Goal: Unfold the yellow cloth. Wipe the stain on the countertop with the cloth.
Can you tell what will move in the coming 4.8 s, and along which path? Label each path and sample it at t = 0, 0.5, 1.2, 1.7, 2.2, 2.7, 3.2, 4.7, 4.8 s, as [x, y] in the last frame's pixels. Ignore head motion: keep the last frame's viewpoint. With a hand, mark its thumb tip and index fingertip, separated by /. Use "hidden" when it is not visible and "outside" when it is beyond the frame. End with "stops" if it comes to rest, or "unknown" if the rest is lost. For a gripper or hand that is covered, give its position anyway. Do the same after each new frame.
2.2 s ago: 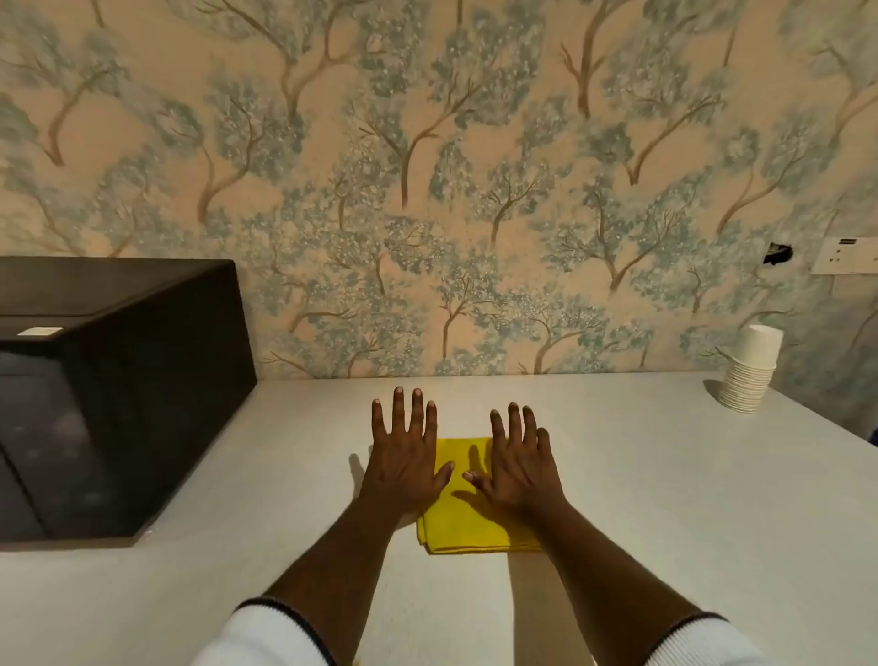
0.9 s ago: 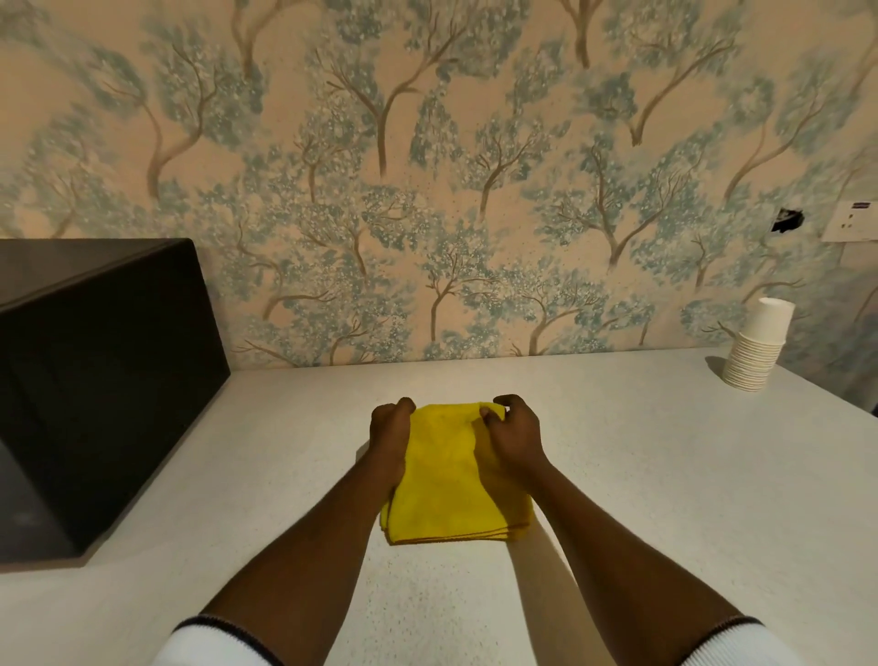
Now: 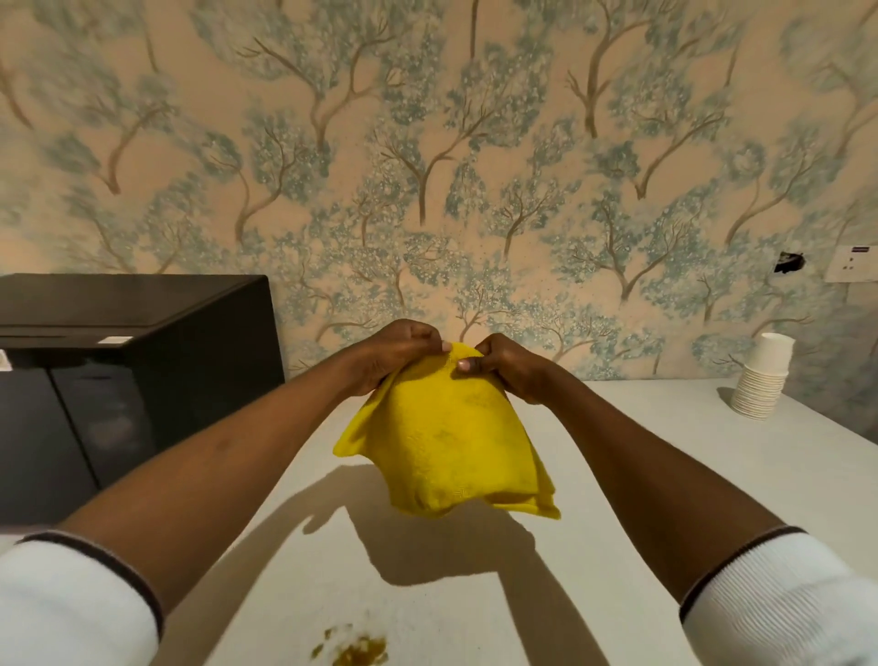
yellow cloth: [450, 433] [408, 468] outside outside outside outside [338, 615] outside [387, 646]
left hand: [450, 353]/[442, 356] [340, 433]/[346, 425] outside outside/[189, 639] outside outside/[325, 645] [327, 597]/[326, 543] [384, 656]/[375, 579] [384, 628]/[373, 560]
right hand: [454, 367]/[480, 375] [448, 407]/[456, 417] outside outside outside outside/[384, 635] [337, 575]/[371, 532] [381, 634]/[422, 573] [379, 610]/[417, 555]

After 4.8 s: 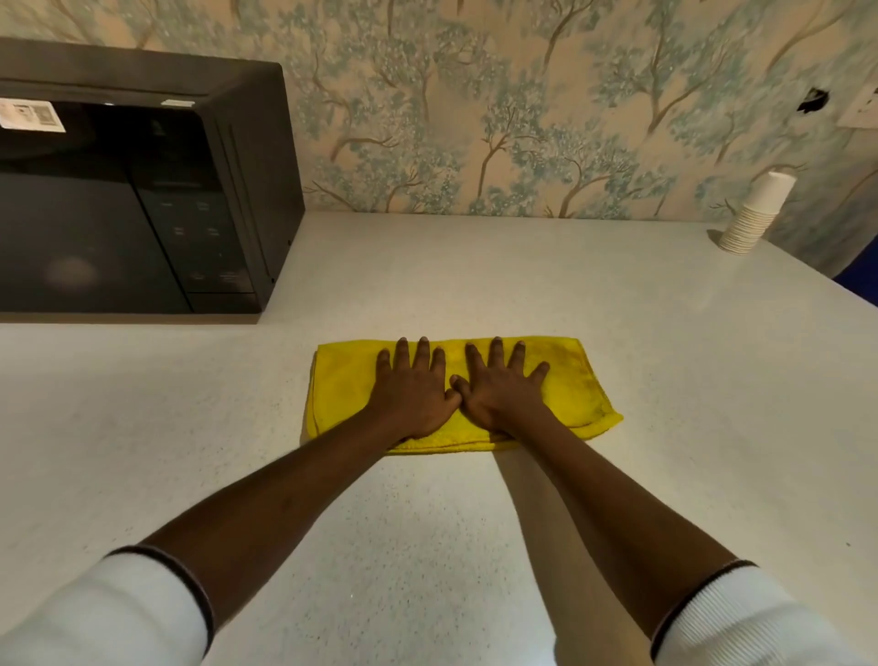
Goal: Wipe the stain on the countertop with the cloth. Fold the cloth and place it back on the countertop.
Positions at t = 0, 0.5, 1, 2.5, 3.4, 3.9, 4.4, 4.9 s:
yellow cloth: [457, 398] [384, 378] [364, 428] [426, 455] [389, 452] [408, 478] [408, 476] [363, 471]
left hand: [460, 383]/[436, 344] [386, 364]/[363, 331] [365, 413]/[341, 372] [426, 440]/[400, 387] [395, 438]/[349, 394] [405, 418]/[385, 386] [414, 409]/[380, 406] [376, 353]/[365, 359]
right hand: [453, 373]/[474, 340] [381, 357]/[402, 324] [361, 408]/[386, 365] [430, 433]/[453, 385] [394, 437]/[403, 384] [462, 440]/[519, 405] [447, 480]/[520, 453] [451, 427]/[493, 382]

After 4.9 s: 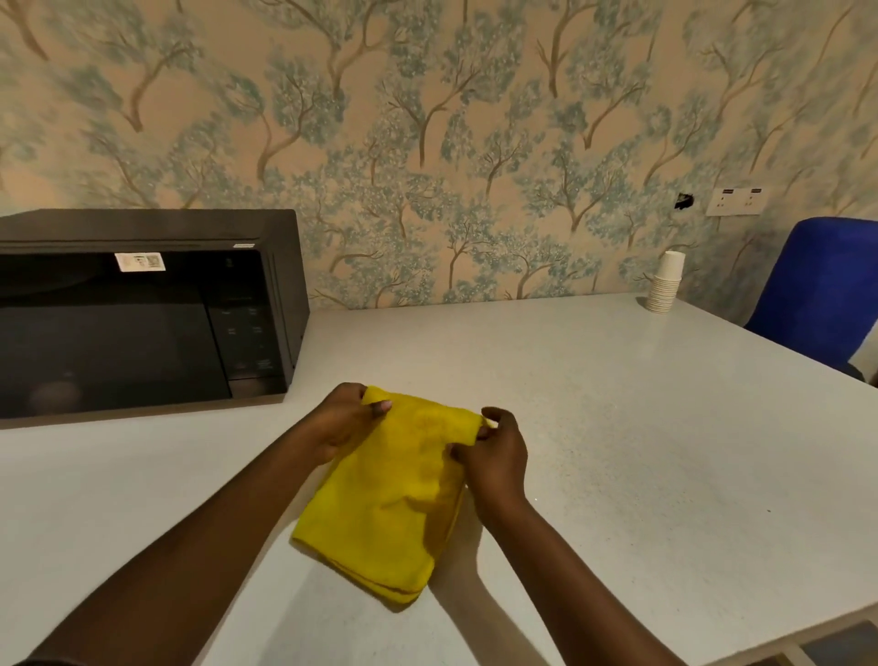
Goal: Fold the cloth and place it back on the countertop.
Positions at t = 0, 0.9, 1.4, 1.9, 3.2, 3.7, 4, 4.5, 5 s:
yellow cloth: [391, 492] [391, 421] [408, 423] [404, 432] [479, 344] [488, 336] [504, 367] [503, 373] [500, 375]
left hand: [392, 401]/[384, 408] [346, 331]/[337, 333] [368, 386]/[362, 349] [359, 343]/[352, 334] [453, 322]/[446, 308] [461, 334]/[465, 329] [487, 383]/[490, 376] [486, 359]/[487, 352] [495, 373]/[478, 352]
right hand: [455, 444]/[480, 410] [457, 354]/[458, 367] [449, 401]/[458, 395] [467, 353]/[464, 378] [504, 317]/[503, 314] [525, 340]/[511, 330] [540, 388]/[528, 377] [519, 361]/[518, 364] [501, 373]/[512, 357]

